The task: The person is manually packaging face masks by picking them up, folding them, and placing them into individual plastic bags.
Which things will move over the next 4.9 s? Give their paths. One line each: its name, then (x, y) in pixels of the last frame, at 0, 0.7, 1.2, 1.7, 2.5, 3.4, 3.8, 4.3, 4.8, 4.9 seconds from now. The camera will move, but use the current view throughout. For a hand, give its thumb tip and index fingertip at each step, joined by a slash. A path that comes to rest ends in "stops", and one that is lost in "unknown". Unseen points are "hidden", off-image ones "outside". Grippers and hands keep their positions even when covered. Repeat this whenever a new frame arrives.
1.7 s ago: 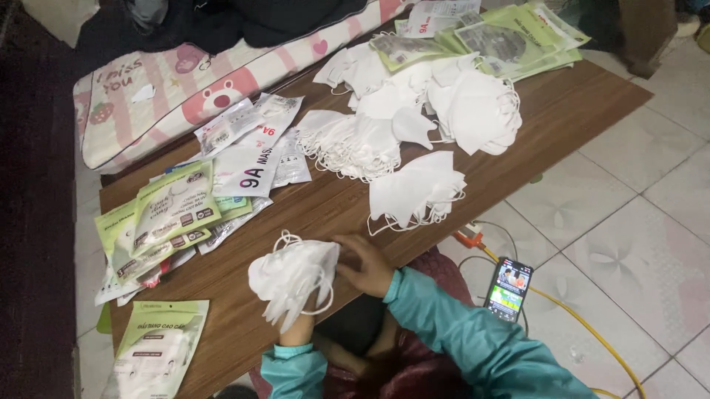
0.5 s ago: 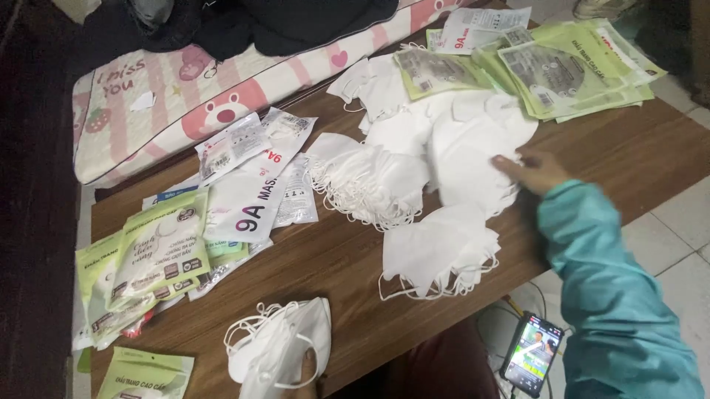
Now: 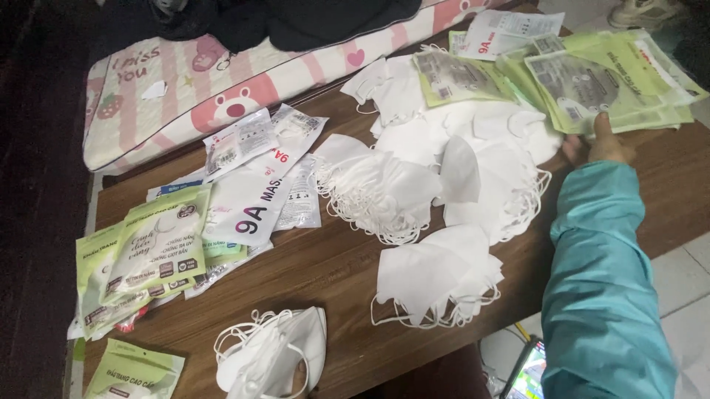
bunch of white face masks: hidden (274, 359) (270, 368) (267, 372) (263, 363) stops
green and clear plastic mask bag: hidden hidden hidden hidden (597, 236) (616, 292) (622, 283) (563, 297) (526, 187) (470, 180)
green and clear plastic mask bag: hidden hidden hidden hidden hidden hidden hidden hidden (503, 234) (546, 263)
pile of empty mask bags: (599, 80) (619, 154) (637, 200) (643, 196) (630, 234) stops
right hand: (600, 114)/(601, 129) (570, 205)/(581, 201) (590, 234)/(621, 196) (577, 237)/(582, 226) (553, 252)/(574, 249) (539, 256)/(575, 234) (557, 254)/(560, 228) (554, 253)/(554, 242) (545, 135)/(539, 126) (461, 222)/(449, 206)

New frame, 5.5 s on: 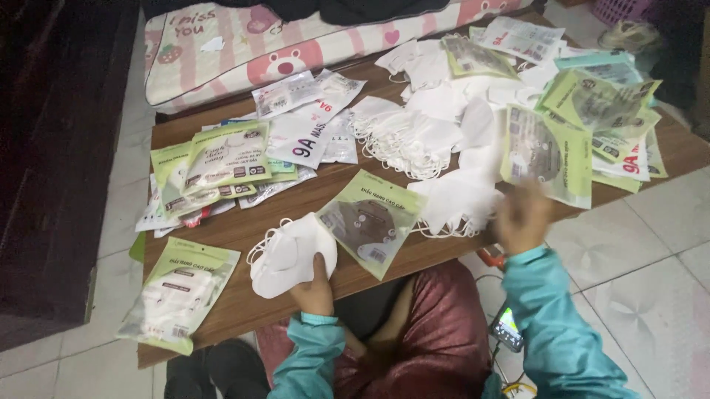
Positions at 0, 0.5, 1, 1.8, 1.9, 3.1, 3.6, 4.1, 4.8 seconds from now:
bunch of white face masks: (292, 255) (288, 258) (386, 284) (422, 281) (421, 279) (426, 277) (403, 268) (368, 266) (340, 273)
green and clear plastic mask bag: (372, 222) (372, 222) (372, 222) (343, 236) (332, 244) (295, 268) (295, 272) (302, 264) (348, 270)
green and clear plastic mask bag: (546, 155) (541, 131) stops
left hand: (317, 253)/(297, 248) (312, 254)/(282, 254) (401, 307)/(389, 274) (347, 297)/(337, 275) (321, 290)/(312, 286) (359, 268)/(332, 253) (334, 277)/(328, 270) (328, 271)/(326, 265) (384, 302)/(385, 290)
right hand: (493, 201)/(525, 184) (527, 167)/(524, 166) (411, 290)/(407, 271) (441, 279)/(443, 268) (440, 278)/(441, 268) (441, 276)/(447, 264) (416, 268)/(419, 249) (396, 280)/(394, 261) (370, 286)/(366, 269)

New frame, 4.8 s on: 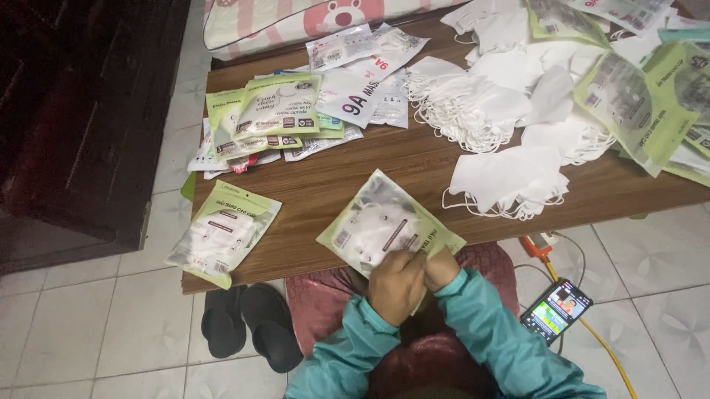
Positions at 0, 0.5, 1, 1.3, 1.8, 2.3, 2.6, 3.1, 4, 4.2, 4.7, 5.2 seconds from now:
bunch of white face masks: (379, 233) (394, 271) (340, 96) (358, 91) stops
green and clear plastic mask bag: (388, 231) (403, 272) (343, 92) (359, 88) stops
stack of white face masks: hidden hidden (494, 181) (488, 180) (424, 219) (410, 225) (409, 226) (414, 226) (411, 229) (409, 229) (413, 221) (406, 225)
left hand: (424, 267)/(427, 255) (377, 284)/(375, 261) (357, 175)/(338, 164) (395, 214)/(387, 202) (394, 217)/(386, 202) (383, 212)/(388, 205) (385, 215)/(386, 207) (374, 212)/(381, 207) (383, 211)/(388, 208) stops
right hand: (408, 252)/(405, 234) (415, 256)/(409, 237) (490, 218)/(490, 206) (496, 191)/(518, 172) (442, 212)/(446, 204) (504, 179)/(527, 155) (514, 177)/(516, 171) (442, 204)/(444, 196) (510, 195)/(515, 185) (516, 189)/(516, 185) (400, 236)/(401, 226) (399, 238)/(396, 228)

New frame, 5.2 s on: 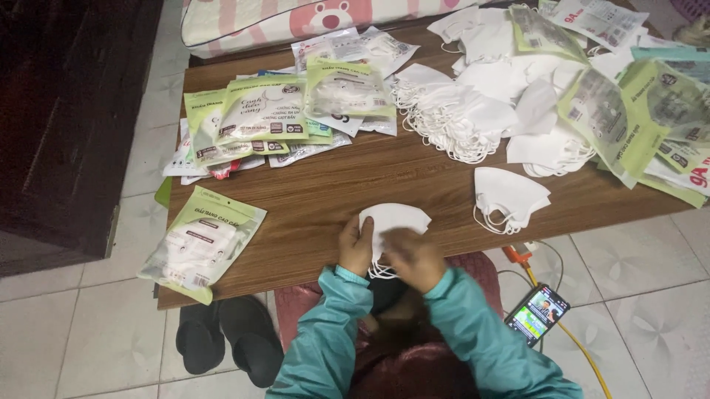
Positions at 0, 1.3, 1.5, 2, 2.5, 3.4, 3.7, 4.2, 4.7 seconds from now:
right hand: (387, 243)/(384, 233) (390, 248)/(386, 240) (403, 239)/(403, 228) (480, 203)/(481, 199) (404, 245)/(401, 239) (481, 206)/(484, 203) (481, 202)/(483, 198) (404, 236)/(405, 228) (470, 213)/(474, 205)

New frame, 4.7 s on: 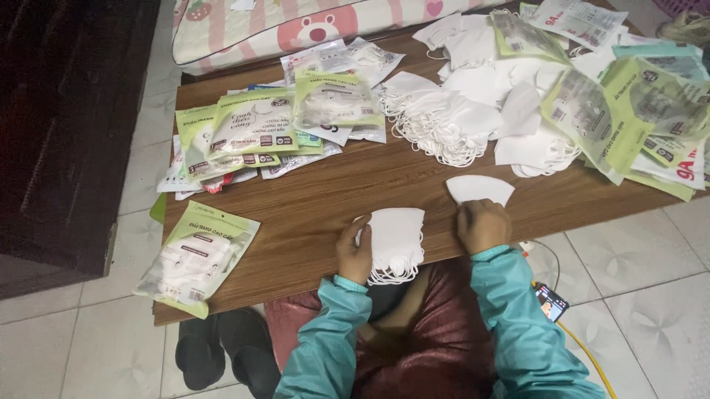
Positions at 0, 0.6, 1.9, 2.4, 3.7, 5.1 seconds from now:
left hand: (366, 225)/(368, 214) (365, 222)/(366, 213) (361, 222)/(366, 212) (368, 227)/(365, 212) (373, 224)/(363, 209) (375, 229)/(380, 222)
right hand: (461, 212)/(465, 204) (394, 241)/(389, 232) (443, 217)/(449, 199) (439, 206)/(446, 193) (427, 223)/(424, 224) (516, 152)/(530, 152)

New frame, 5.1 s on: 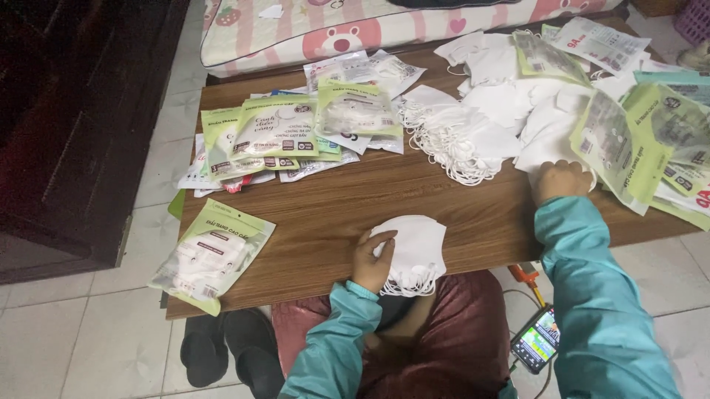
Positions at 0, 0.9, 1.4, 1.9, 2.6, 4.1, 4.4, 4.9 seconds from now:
stack of white face masks: (410, 250) (409, 247) (414, 291) (396, 243) (389, 235) (384, 234) (380, 230) (388, 236)
left hand: (390, 240)/(396, 233) (391, 242)/(390, 230) (389, 271)/(390, 262) (402, 285)/(380, 223) (391, 260)/(369, 229) (386, 219)/(377, 217) (369, 219)/(373, 222) (371, 220)/(376, 223)
right hand: (535, 172)/(548, 173) (440, 259)/(437, 254) (427, 305)/(433, 263) (405, 262)/(411, 238) (404, 252)/(411, 241) (412, 241)/(420, 215) (427, 232)/(412, 226) (416, 236)/(409, 227)

